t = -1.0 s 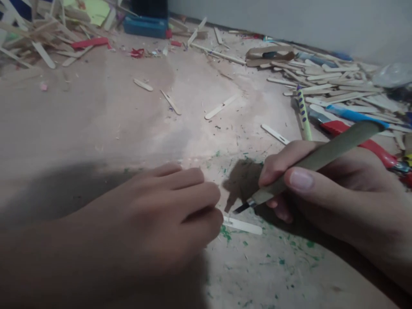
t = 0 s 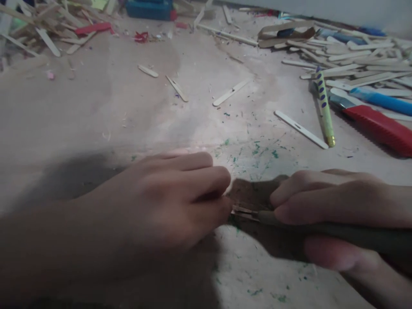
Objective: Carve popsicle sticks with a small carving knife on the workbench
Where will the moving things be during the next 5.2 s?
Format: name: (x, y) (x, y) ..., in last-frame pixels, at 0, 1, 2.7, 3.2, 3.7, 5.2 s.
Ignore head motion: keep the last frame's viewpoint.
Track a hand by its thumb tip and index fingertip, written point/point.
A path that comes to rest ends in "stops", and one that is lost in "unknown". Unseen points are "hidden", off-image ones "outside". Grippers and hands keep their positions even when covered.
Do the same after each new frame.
olive-handled carving knife: (328, 232) (329, 185) (323, 226) (313, 253) hidden (317, 186)
left hand: (224, 198)/(211, 221) (217, 200)/(215, 217) (218, 203)/(223, 215) (196, 197)/(210, 226) (204, 191)/(210, 219) unknown

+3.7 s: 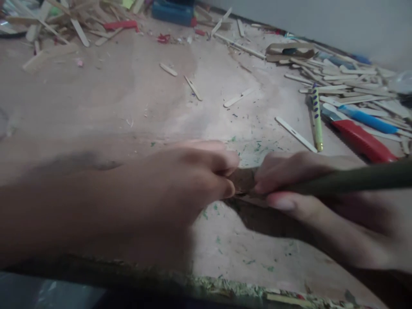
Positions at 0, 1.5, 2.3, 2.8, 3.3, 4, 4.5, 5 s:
olive-handled carving knife: hidden (304, 172) (317, 170) (310, 165) (297, 159) (297, 161) (307, 158) (307, 160)

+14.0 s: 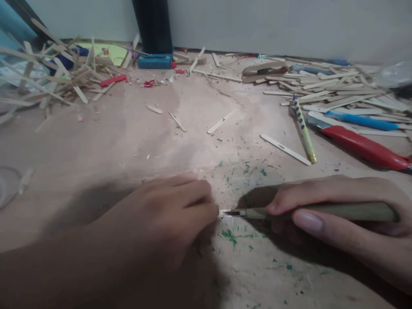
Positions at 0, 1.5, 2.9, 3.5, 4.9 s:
left hand: (197, 207)/(210, 227) (229, 227)/(225, 225) (195, 205)/(197, 227) (214, 215)/(198, 219) (201, 216)/(200, 219)
right hand: (283, 211)/(265, 213) (266, 184)/(265, 213) unknown

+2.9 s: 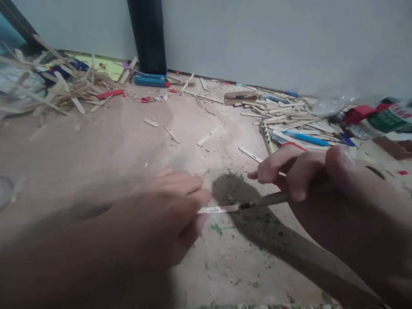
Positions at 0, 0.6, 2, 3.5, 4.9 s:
olive-handled carving knife: (303, 191) (234, 203) (248, 215) (250, 214) (238, 237)
left hand: (189, 205)/(191, 223) (203, 215)/(190, 218) (192, 217)/(192, 218) (192, 215)/(192, 219) unknown

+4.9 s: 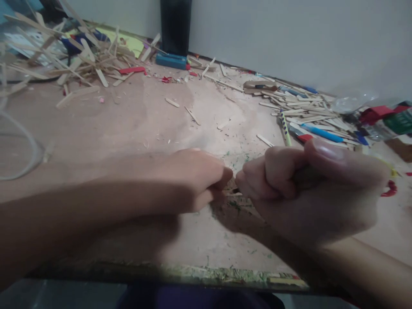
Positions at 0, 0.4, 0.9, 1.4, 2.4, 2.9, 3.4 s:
olive-handled carving knife: (296, 179) (293, 182) (267, 183) (271, 180) (271, 180) (271, 185) (353, 154)
wooden popsicle stick with a carved slot: hidden (234, 195) (227, 195) (227, 193) (227, 193) (236, 197) (266, 178)

